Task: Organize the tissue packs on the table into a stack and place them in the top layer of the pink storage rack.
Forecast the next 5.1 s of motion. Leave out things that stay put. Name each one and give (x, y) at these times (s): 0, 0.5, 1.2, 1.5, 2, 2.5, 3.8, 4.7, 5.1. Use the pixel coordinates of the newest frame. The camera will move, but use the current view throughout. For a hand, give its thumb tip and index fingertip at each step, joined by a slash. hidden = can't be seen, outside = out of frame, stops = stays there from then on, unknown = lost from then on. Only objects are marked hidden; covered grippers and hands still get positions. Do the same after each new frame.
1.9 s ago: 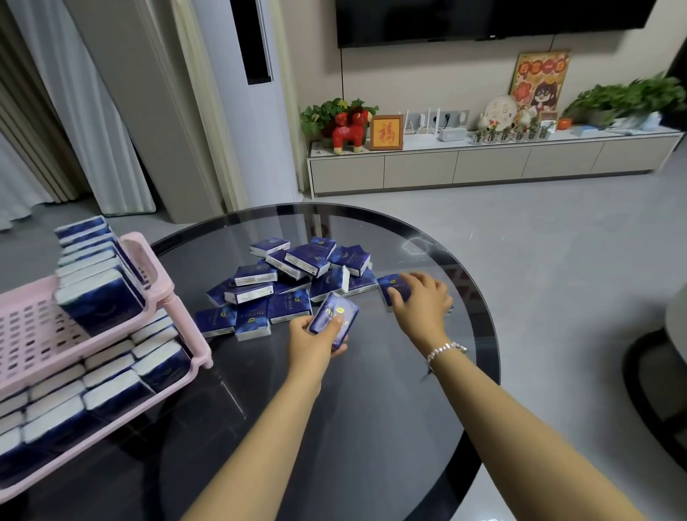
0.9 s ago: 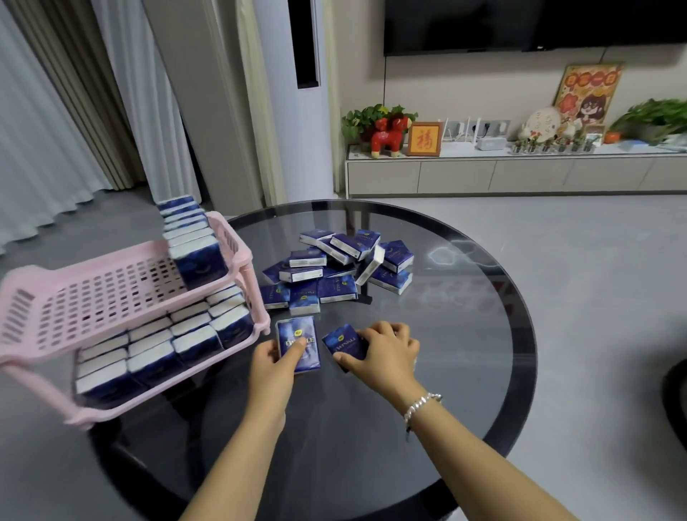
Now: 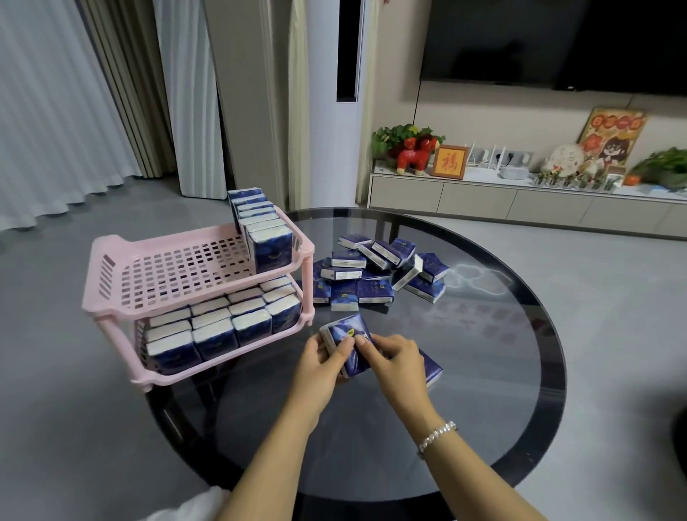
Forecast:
blue tissue pack: (327, 339) (322, 341) (332, 347) (319, 350) (306, 358) (236, 232) (212, 202) stops
blue tissue pack: (350, 343) (349, 348) (340, 349) (321, 362) (308, 371) (239, 242) (216, 208) stops
blue tissue pack: (428, 368) (407, 365) (363, 354) (325, 392) (314, 396) (244, 280) (222, 232) stops
left hand: (349, 339)/(345, 333) (344, 337)/(338, 333) (361, 358)/(351, 338) (324, 409)/(318, 349) (311, 409)/(288, 347) (240, 280)/(240, 222) (224, 236)/(217, 210) (343, 267)/(354, 260) (352, 262)/(339, 248)
right hand: (356, 333)/(353, 349) (397, 363)/(415, 364) (358, 348)/(362, 322) (338, 400)/(324, 344) (322, 405)/(312, 347) (264, 279)/(241, 235) (224, 219)/(217, 194) (377, 263)/(369, 255) (386, 270)/(395, 257)

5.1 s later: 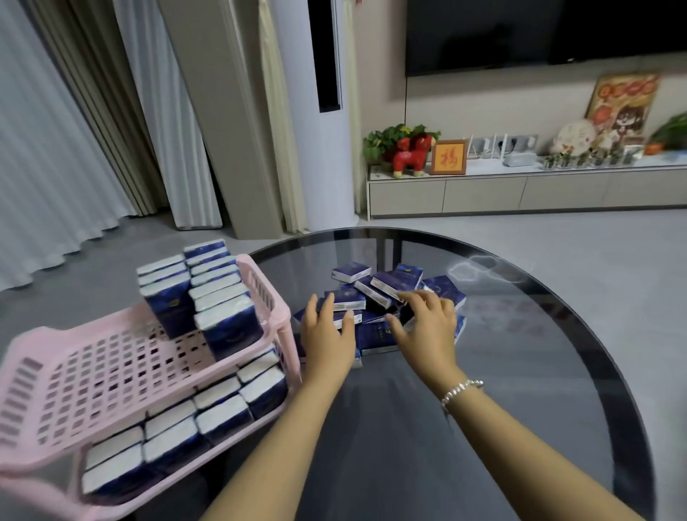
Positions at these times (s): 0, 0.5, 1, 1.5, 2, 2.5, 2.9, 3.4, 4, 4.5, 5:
blue tissue pack: (347, 299) (354, 302) (358, 319) (315, 452) (283, 459) (274, 473) (274, 475) (282, 507) (291, 500) (299, 514) outside
blue tissue pack: hidden hidden (364, 328) (317, 509) outside stops
blue tissue pack: (391, 285) (386, 287) (391, 292) (385, 425) (363, 428) (343, 440) (332, 451) (311, 474) (284, 463) (298, 471) (297, 476)
blue tissue pack: (372, 292) (368, 289) (370, 296) (354, 472) outside outside outside hidden hidden (339, 498) (334, 515)
left hand: (346, 310)/(330, 291) (371, 312)/(349, 284) (375, 328)/(349, 297) (335, 464)/(314, 406) (302, 473)/(275, 414) (265, 450)/(270, 422) (275, 456)/(284, 428) (290, 459)/(299, 440) (253, 461)/(255, 431) (275, 473)/(271, 487) (277, 479)/(287, 466)
right hand: (390, 314)/(399, 294) (374, 297)/(370, 272) (375, 308)/(371, 276) (361, 460)/(361, 384) (343, 438)/(355, 376) (346, 431)/(337, 383) (334, 440)/(325, 401) (300, 447)/(280, 426) (290, 444)/(278, 429) (356, 445)/(371, 434) (370, 420)/(365, 408)

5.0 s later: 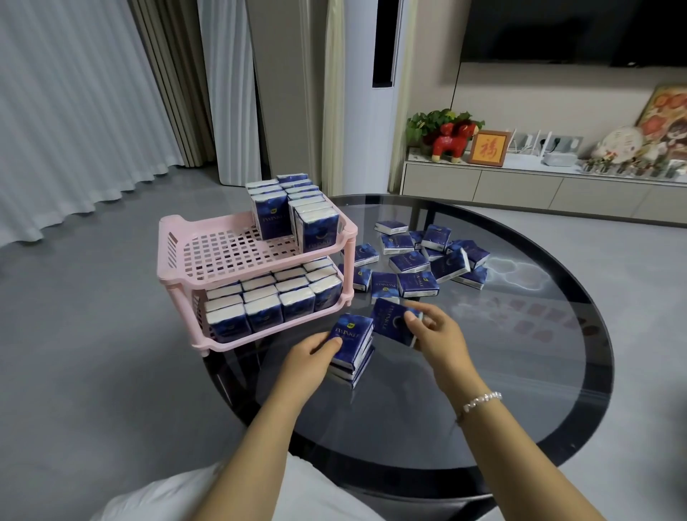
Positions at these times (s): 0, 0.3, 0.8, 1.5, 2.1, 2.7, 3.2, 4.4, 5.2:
blue tissue pack: (352, 360) (348, 365) (347, 370) (357, 327) (356, 336) (350, 307) (303, 224) hidden hidden
blue tissue pack: (352, 372) (352, 372) (352, 372) (354, 318) (354, 323) (352, 300) (295, 206) hidden hidden
blue tissue pack: (350, 339) (349, 346) (349, 360) (356, 338) (357, 350) (352, 318) (309, 234) hidden hidden
blue tissue pack: (396, 321) (378, 313) (352, 334) (361, 371) (360, 380) (360, 353) (315, 273) (281, 231) (294, 236)
left hand: (338, 336)/(344, 332) (339, 333)/(345, 331) (338, 322)/(342, 324) (357, 383)/(332, 313) (361, 383)/(337, 322) (360, 351)/(351, 293) (320, 269)/(302, 216) (286, 238)/(249, 184) (276, 212)/(261, 189)
right hand: (406, 313)/(402, 306) (394, 293)/(391, 291) (365, 302)/(368, 299) (369, 380)/(367, 308) (369, 389)/(363, 320) (364, 353)/(353, 301) (329, 272)/(310, 222) (288, 234)/(269, 187) (292, 223)/(288, 193)

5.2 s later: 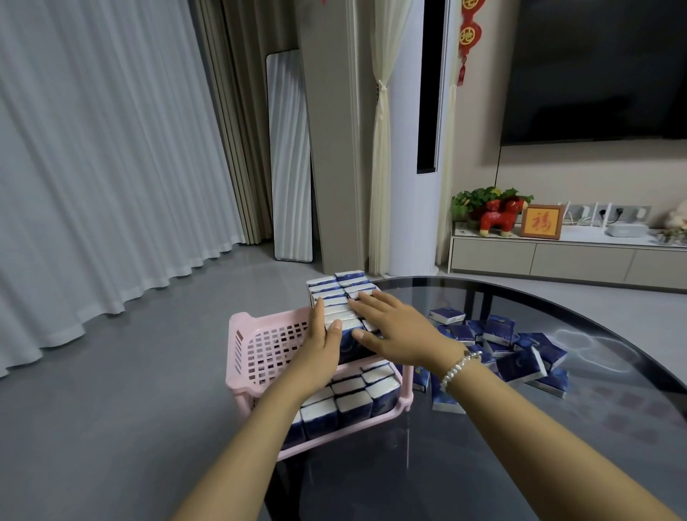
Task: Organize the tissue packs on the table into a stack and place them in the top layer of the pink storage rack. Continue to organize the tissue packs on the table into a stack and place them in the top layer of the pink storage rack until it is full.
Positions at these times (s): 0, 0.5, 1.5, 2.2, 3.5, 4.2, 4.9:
blue tissue pack: hidden hidden (457, 378) (483, 429) (461, 508) (397, 492) (418, 500)
blue tissue pack: hidden hidden (481, 385) (511, 425) (506, 487) (394, 467) (415, 488)
blue tissue pack: (418, 375) (418, 375) (418, 375) (429, 388) (439, 452) (434, 451) (428, 462)
left hand: (337, 318)/(322, 293) (338, 317)/(322, 291) (461, 376)/(447, 354) (481, 406)/(469, 384) (444, 470)/(445, 471) (383, 453)/(368, 436) (388, 441)/(393, 430)
right hand: (352, 328)/(348, 296) (358, 306)/(348, 290) (486, 377)/(479, 365) (505, 417)/(505, 393) (524, 497)/(520, 469) (436, 452)/(460, 444) (440, 454)/(434, 427)

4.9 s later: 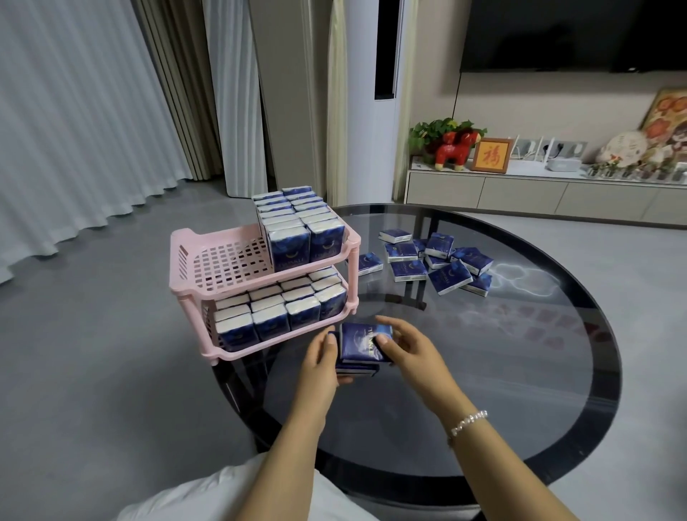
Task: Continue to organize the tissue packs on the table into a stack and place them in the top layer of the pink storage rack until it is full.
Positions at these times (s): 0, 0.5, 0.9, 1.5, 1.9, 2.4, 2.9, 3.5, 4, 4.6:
blue tissue pack: (356, 373) (364, 357) (371, 344) (346, 314) (263, 209) (219, 184) (237, 202) hidden hidden hidden
blue tissue pack: (355, 365) (366, 361) (375, 357) (352, 324) (269, 218) (222, 189) (240, 209) hidden hidden hidden
blue tissue pack: (366, 343) (360, 344) (379, 384) (360, 356) (282, 259) (235, 223) (250, 239) (252, 239) (256, 218) (240, 234)
left hand: (332, 330)/(338, 324) (361, 345)/(344, 321) (380, 394)/(358, 330) (368, 363)/(351, 313) (280, 256)/(269, 213) (228, 217)/(210, 186) (248, 235)/(222, 191) (244, 234)/(229, 192) (265, 200)/(270, 181) (407, 247)/(411, 239)
right hand: (376, 336)/(373, 317) (369, 342)/(380, 319) (386, 386)/(374, 332) (365, 352)/(353, 300) (285, 246)/(276, 194) (232, 208)/(232, 177) (247, 227)/(236, 193) (242, 216)/(237, 191) (286, 186)/(278, 180) (433, 248)/(426, 244)

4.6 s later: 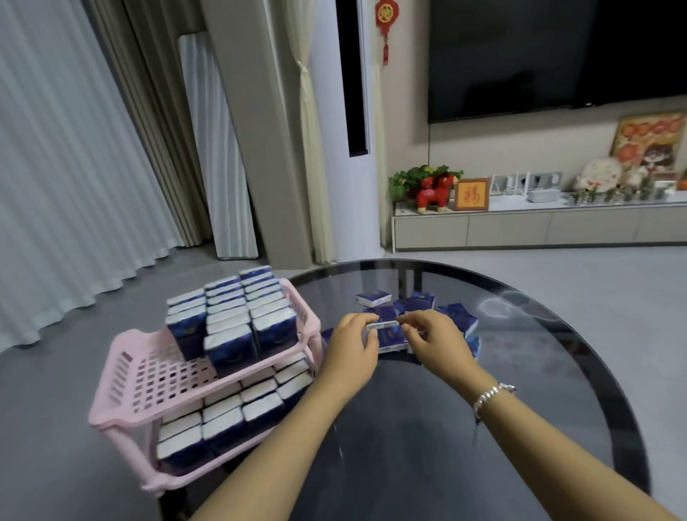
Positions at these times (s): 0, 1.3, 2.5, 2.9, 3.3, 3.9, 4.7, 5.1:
blue tissue pack: (338, 353) (338, 353) (361, 399) (368, 403) (346, 438) (322, 440) (332, 485) (333, 481)
blue tissue pack: (374, 298) (394, 330) (391, 394) (391, 394) (389, 393) (375, 394) (335, 440) (330, 439)
blue tissue pack: hidden (401, 352) (399, 436) (399, 436) (399, 436) (399, 436) (399, 436) (398, 443)
blue tissue pack: (391, 338) (407, 381) (414, 486) stops
blue tissue pack: hidden (455, 394) outside stops
left hand: (373, 327)/(377, 314) (414, 347)/(400, 324) (351, 412)/(363, 386) (362, 412)/(378, 383) (362, 407)/(354, 404) (325, 417)/(330, 412) (337, 427)/(338, 413) (321, 430)/(324, 417)
right hand: (403, 323)/(396, 317) (421, 348)/(427, 324) (421, 406)/(422, 383) (421, 405)/(424, 381) (383, 395)/(390, 363) (373, 401)/(377, 371) (363, 404)/(358, 384) (385, 458)/(385, 429)

